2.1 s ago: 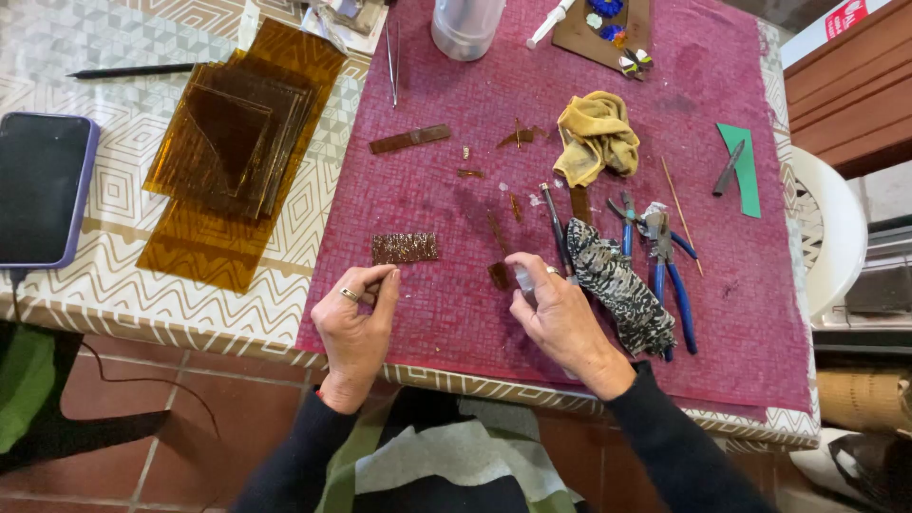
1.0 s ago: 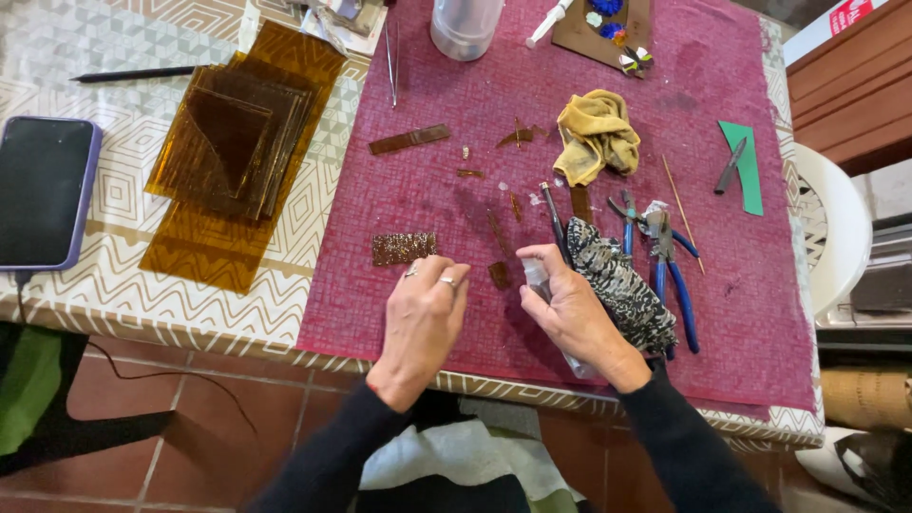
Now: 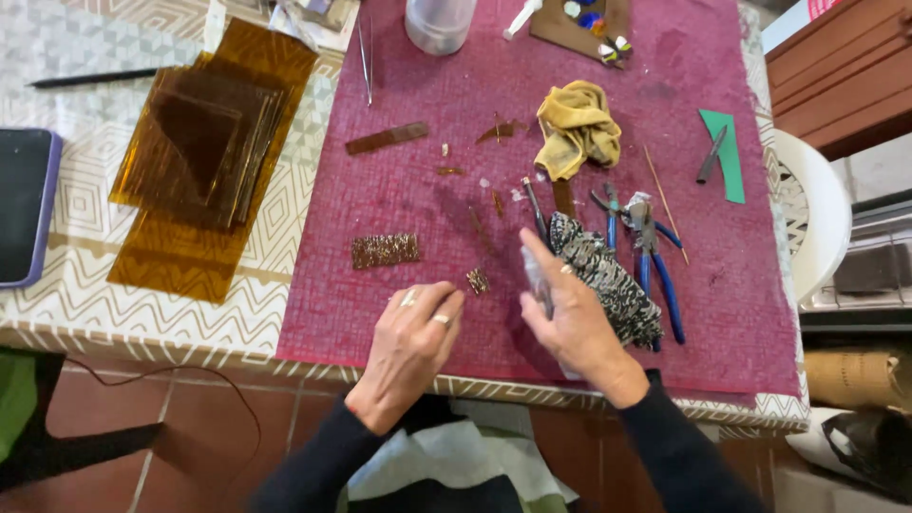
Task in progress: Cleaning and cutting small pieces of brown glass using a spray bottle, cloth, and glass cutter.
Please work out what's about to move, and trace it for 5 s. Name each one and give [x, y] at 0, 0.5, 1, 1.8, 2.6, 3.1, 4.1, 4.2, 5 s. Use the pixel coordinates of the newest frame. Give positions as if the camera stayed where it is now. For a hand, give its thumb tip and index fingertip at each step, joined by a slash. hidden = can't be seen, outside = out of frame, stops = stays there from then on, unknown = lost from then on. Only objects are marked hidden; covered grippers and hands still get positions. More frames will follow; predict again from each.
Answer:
clear spray bottle: [547, 305] [507, 307] [502, 309] [513, 311] [520, 305] [520, 139] [461, 73] stops
black and white knitted cloth: [606, 281] [606, 281] [606, 281] [606, 281] [606, 281] [606, 281] [606, 281] [587, 268] [537, 305]
left hand: [463, 317]/[466, 295] [370, 305]/[382, 284] [375, 308]/[388, 287] [375, 306]/[388, 290] [374, 308]/[387, 292] [379, 312]/[389, 296] [467, 312]/[466, 280] [487, 309]/[483, 270] [477, 314]/[465, 245]
right hand: [522, 299]/[528, 230] [498, 317]/[490, 261] [498, 320]/[482, 261] [506, 327]/[496, 270] [511, 314]/[507, 267] [513, 142]/[559, 70] [598, 245]/[610, 217] [567, 270]/[592, 226] [496, 311]/[482, 291]

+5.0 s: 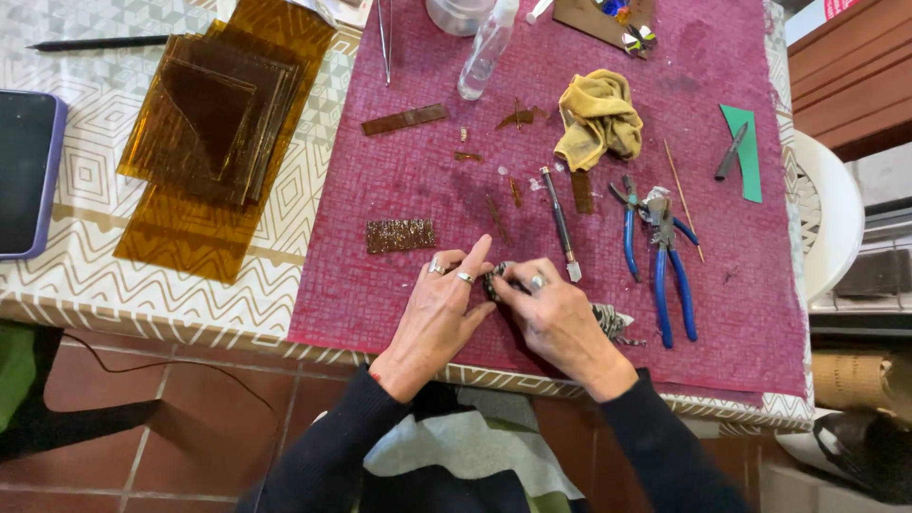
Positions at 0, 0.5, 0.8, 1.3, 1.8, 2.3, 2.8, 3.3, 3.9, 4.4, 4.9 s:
black and white knitted cloth: [563, 304] [552, 298] [552, 297] [556, 287] [560, 295] [563, 293] [563, 303] [559, 300] [560, 291] [571, 303] [585, 302]
left hand: [489, 305]/[481, 233] [487, 312]/[466, 231] [487, 313]/[466, 229] [490, 312]/[467, 230] [490, 315]/[471, 232] [490, 313]/[476, 237] [490, 313]/[475, 238] [489, 313]/[474, 237] [490, 315]/[472, 235] [491, 320]/[474, 237] [490, 303]/[522, 264]
right hand: [509, 303]/[496, 281] [514, 311]/[489, 281] [514, 316]/[492, 286] [510, 304]/[491, 272] [509, 316]/[489, 286] [522, 310]/[501, 272] [522, 319]/[502, 283] [518, 310]/[500, 276] [507, 311]/[493, 283] [535, 328]/[511, 304] [573, 299]/[567, 271]

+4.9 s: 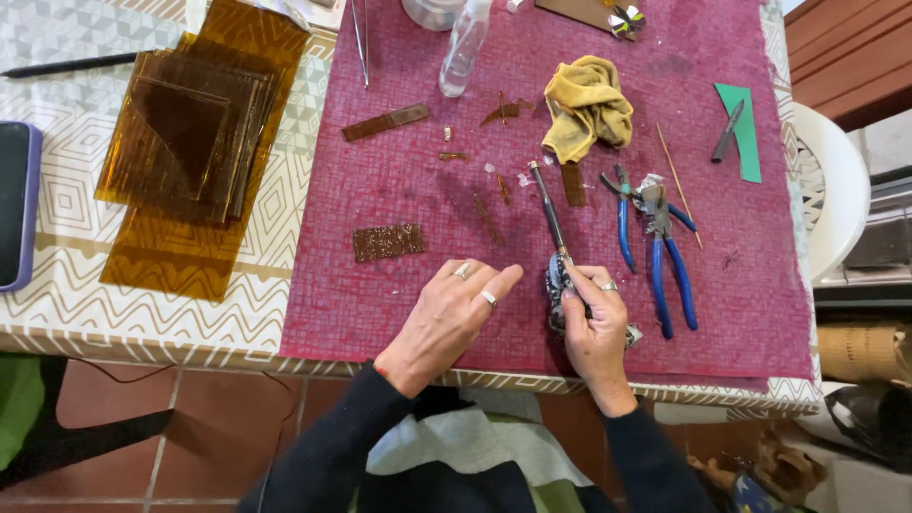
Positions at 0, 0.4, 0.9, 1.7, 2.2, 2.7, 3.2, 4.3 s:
black and white knitted cloth: [570, 299] [578, 311] [557, 312] [551, 308] [554, 302] [553, 304] [556, 302] [561, 311]
left hand: [481, 299]/[511, 259] [435, 320]/[448, 268] [468, 333]/[468, 288] [468, 331]/[465, 286] [469, 332]/[466, 289] [468, 330]/[467, 288] [467, 330]/[468, 288] [480, 298]/[471, 248]
right hand: [567, 291]/[559, 263] [537, 301]/[522, 267] [506, 318]/[484, 285] [504, 311]/[482, 275] [509, 309]/[486, 275] [508, 312]/[482, 279] [517, 304]/[491, 275] [516, 315]/[492, 281]

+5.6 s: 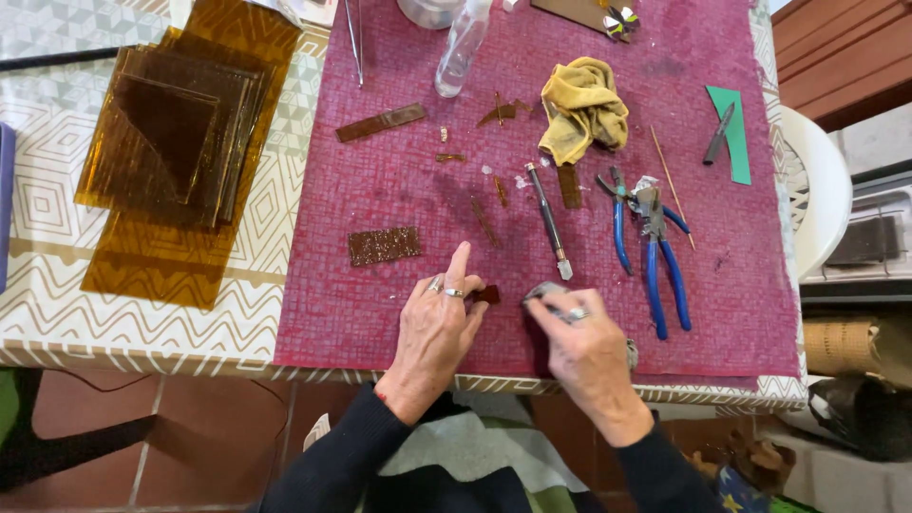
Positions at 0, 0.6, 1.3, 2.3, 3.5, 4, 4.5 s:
small brown glass square: [486, 294] [486, 287] [481, 286] [478, 283] [473, 287] stops
black and white knitted cloth: [581, 325] [617, 310] stops
yellow cloth: [583, 108] [583, 108] [788, 220] [535, 294] stops
right hand: [549, 328]/[529, 303] [593, 157]/[620, 116] [846, 167]/[842, 172] [508, 282]/[520, 271] [511, 311]/[490, 279] stops

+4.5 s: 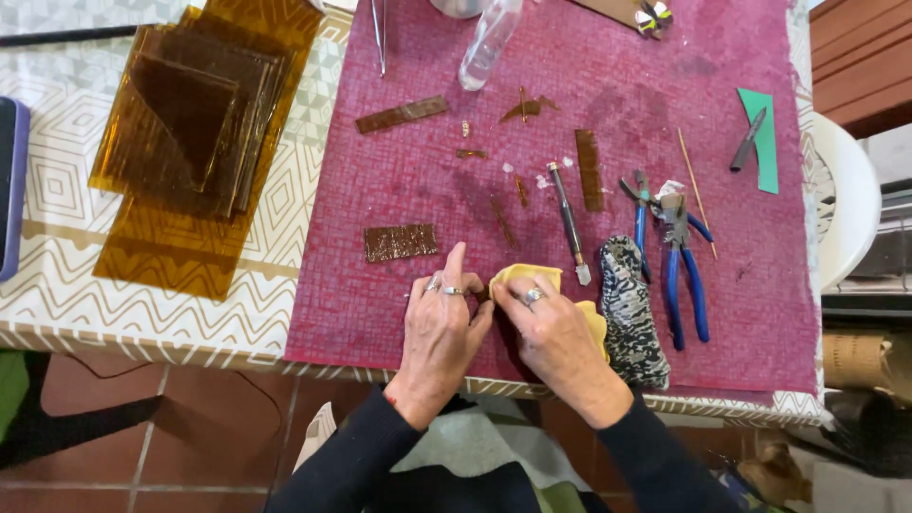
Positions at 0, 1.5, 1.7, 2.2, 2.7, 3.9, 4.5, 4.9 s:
small brown glass square: [483, 294] [483, 296] [485, 303] [385, 153] [371, 150] [382, 148] stops
yellow cloth: [547, 298] [551, 303] [557, 299] [659, 280] [705, 150] [687, 138] stops
brown glass strip: [589, 170] [589, 170] [589, 170] [589, 170] [589, 170] [573, 187] [485, 286] [492, 292]
textured shiny glass rectangle: [400, 242] [400, 242] [400, 242] [400, 242] [400, 242] [374, 195] stops
left hand: [487, 299]/[461, 238] [472, 322]/[463, 275] [479, 312]/[475, 265] [376, 166]/[347, 97] [361, 157]/[347, 103] [416, 234]/[406, 163] [449, 309]/[445, 256] [454, 314]/[450, 266]
right hand: [518, 314]/[499, 285] [508, 325]/[494, 293] [551, 293]/[543, 267] [670, 230]/[683, 211] [709, 102]/[708, 93] [577, 216]/[594, 164] [584, 261]/[600, 221] [604, 255]/[616, 232]

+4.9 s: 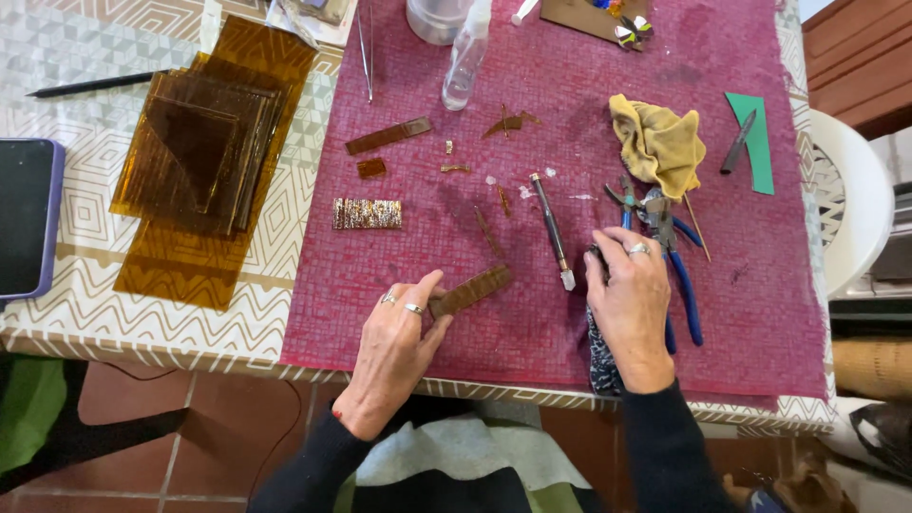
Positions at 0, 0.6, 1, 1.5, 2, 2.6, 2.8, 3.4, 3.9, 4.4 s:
yellow cloth: [657, 144] [633, 126] [567, 249] [522, 291] [493, 317] [513, 295] [518, 300] [511, 329] [542, 294] [504, 322]
brown glass strip: [470, 291] [482, 299] [471, 297] [453, 306] [455, 293] stops
left hand: [445, 317]/[437, 271] [452, 337]/[444, 285] [455, 338]/[443, 286] [428, 337]/[432, 287] [415, 331]/[420, 280] stops
right hand: [588, 257]/[598, 233] [621, 142]/[650, 88] [558, 254]/[582, 243] [508, 302]/[497, 285] [470, 341]/[465, 324] [496, 316]/[484, 297] [498, 314]/[494, 299] [481, 338]/[479, 316] [523, 304]/[516, 292] [474, 329]/[474, 303]

